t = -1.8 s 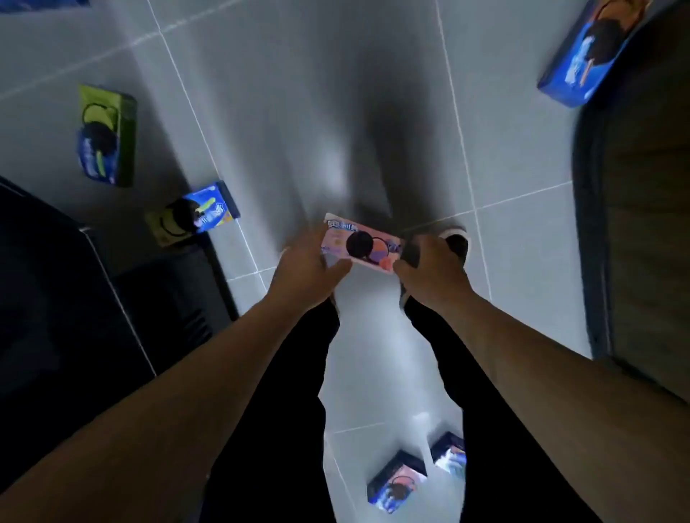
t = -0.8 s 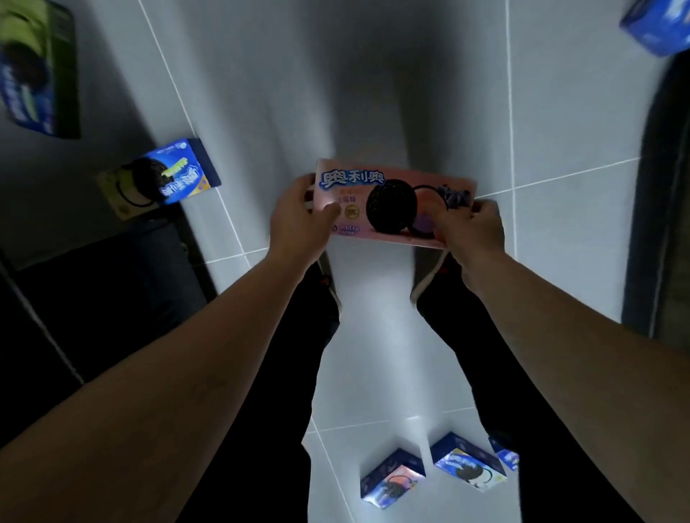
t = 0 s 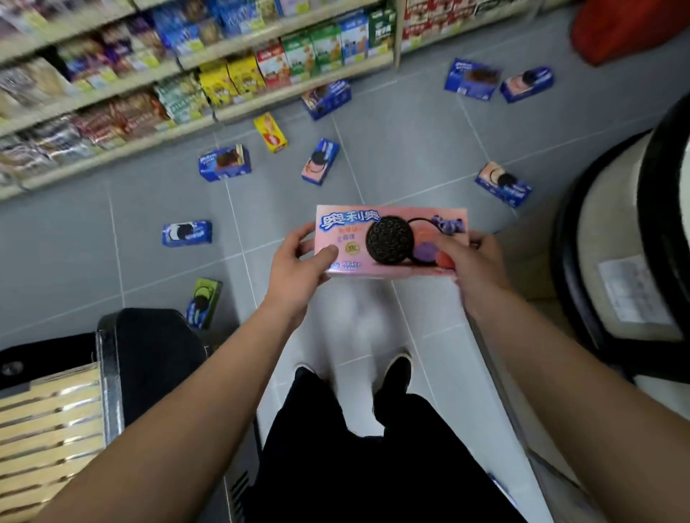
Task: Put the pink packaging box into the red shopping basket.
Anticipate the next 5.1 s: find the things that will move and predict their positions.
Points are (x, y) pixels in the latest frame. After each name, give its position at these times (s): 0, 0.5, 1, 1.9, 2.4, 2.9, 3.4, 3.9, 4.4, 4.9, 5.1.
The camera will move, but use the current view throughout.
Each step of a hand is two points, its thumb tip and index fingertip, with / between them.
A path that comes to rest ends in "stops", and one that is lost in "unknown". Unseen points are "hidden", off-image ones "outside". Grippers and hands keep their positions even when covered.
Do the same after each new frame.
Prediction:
pink Oreo box: (391, 240) (437, 90) outside outside outside outside outside outside (638, 2) stops
left hand: (332, 253)/(322, 229) (374, 71)/(365, 51) outside outside outside outside outside outside outside outside outside
right hand: (427, 237)/(451, 238) (490, 60)/(512, 66) outside outside outside outside outside outside outside outside outside

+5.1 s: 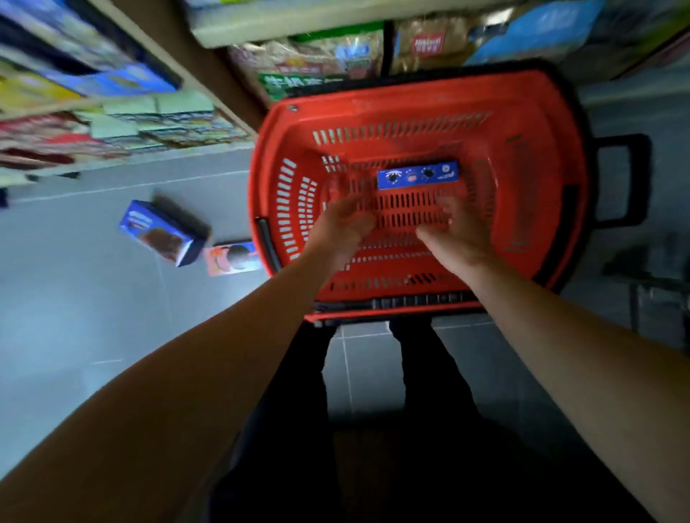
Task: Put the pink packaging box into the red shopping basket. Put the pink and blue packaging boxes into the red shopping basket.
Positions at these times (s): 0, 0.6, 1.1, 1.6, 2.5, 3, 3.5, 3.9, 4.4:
pink and blue Oreo box: (234, 258) (234, 258) (234, 258) (234, 258) (237, 257) (242, 260) (163, 284) (7, 346) (32, 431)
left hand: (378, 221)/(371, 202) (89, 508)/(57, 436) outside outside (200, 275)/(192, 273) (207, 279)/(210, 276) (105, 327)/(102, 316) outside outside
right hand: (416, 229)/(424, 208) (204, 471)/(191, 379) (35, 512)/(22, 435) (31, 423)/(41, 371) (236, 266)/(250, 253) (238, 260)/(254, 252) (174, 280)/(177, 262) (3, 359)/(25, 317) (86, 496)/(72, 472)

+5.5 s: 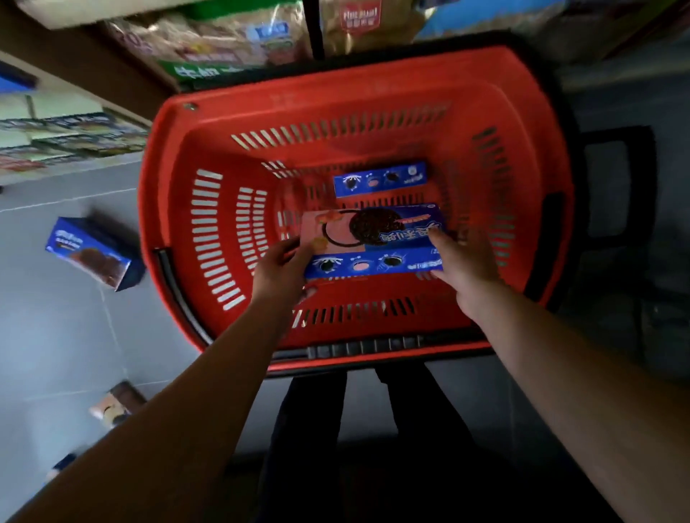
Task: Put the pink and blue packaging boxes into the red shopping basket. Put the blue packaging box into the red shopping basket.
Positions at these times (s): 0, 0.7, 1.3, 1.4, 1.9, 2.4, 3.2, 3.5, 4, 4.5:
pink and blue Oreo box: (373, 240) (382, 204) (384, 197) stops
left hand: (313, 241)/(303, 238) (349, 214)/(347, 208) (341, 226)/(336, 220) (333, 241)/(325, 237) outside outside outside outside (60, 300)/(65, 296) (101, 275)/(103, 269)
right hand: (429, 226)/(434, 227) (407, 202)/(408, 203) (394, 227)/(403, 216) (391, 245)/(395, 234) outside/(207, 444) outside outside outside (88, 275)/(103, 257) (109, 268)/(122, 262)

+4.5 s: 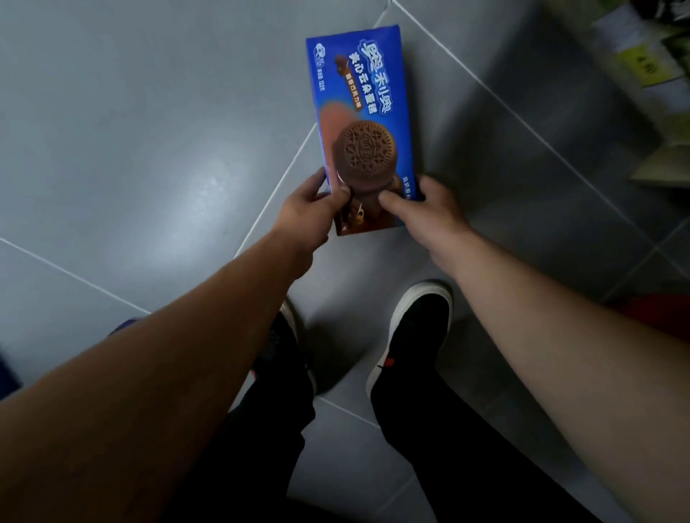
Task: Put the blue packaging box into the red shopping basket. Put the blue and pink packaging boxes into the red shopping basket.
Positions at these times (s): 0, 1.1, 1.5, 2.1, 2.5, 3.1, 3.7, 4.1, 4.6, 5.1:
blue Oreo chocolate cake box: (361, 129) hidden hidden hidden hidden outside outside outside outside hidden

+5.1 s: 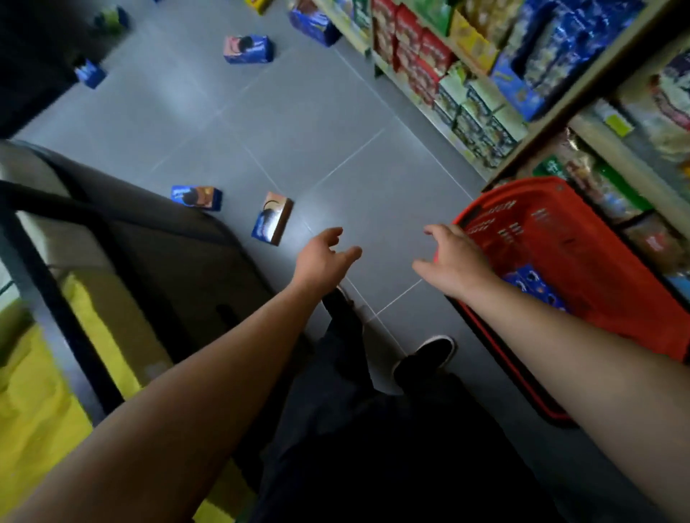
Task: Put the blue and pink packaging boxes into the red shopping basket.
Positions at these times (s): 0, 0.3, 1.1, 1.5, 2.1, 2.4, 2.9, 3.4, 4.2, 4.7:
blue and peach Oreo box: (272, 218) (272, 218) (272, 218) (272, 218) (265, 217) (267, 219) (260, 180) (234, 111) (384, 173) (524, 295)
left hand: (360, 247)/(342, 228) (261, 214)/(249, 207) (210, 170)/(203, 181) (232, 192)/(228, 204) (257, 225)/(251, 240) (261, 231)/(260, 233) (244, 197)/(240, 200) (200, 125)/(195, 126) (337, 144)/(344, 123) (483, 258)/(496, 234)
right hand: (416, 262)/(426, 232) (314, 215)/(324, 189) (251, 148)/(257, 140) (253, 171)/(257, 164) (272, 203)/(278, 194) (268, 205)/(274, 203) (267, 163)/(274, 161) (251, 92)/(265, 89) (408, 196)/(421, 191) (542, 328)/(559, 329)

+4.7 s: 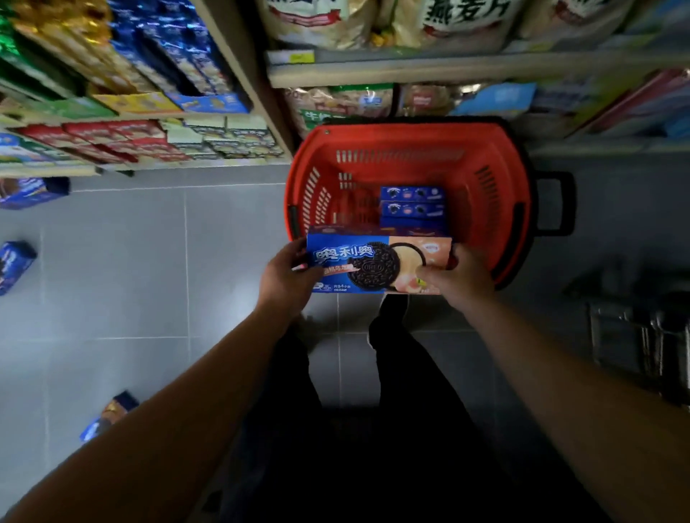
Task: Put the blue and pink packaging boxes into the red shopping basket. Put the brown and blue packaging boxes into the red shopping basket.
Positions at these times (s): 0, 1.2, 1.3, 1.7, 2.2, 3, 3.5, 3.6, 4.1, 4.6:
blue and peach Oreo box: (378, 262) (408, 248) (408, 250) (411, 252) (410, 249) hidden hidden hidden hidden hidden
left hand: (321, 272)/(311, 241) (381, 248)/(376, 247) (382, 252)/(378, 248) (390, 251)/(384, 250) (390, 247)/(384, 245) (287, 293)/(266, 281) (42, 397)/(26, 381) outside outside outside
right hand: (414, 274)/(426, 259) (428, 249)/(432, 245) (429, 255)/(431, 250) (433, 249)/(439, 248) (427, 241)/(434, 243) (332, 275)/(336, 244) (116, 346)/(115, 305) (66, 363)/(64, 321) outside outside

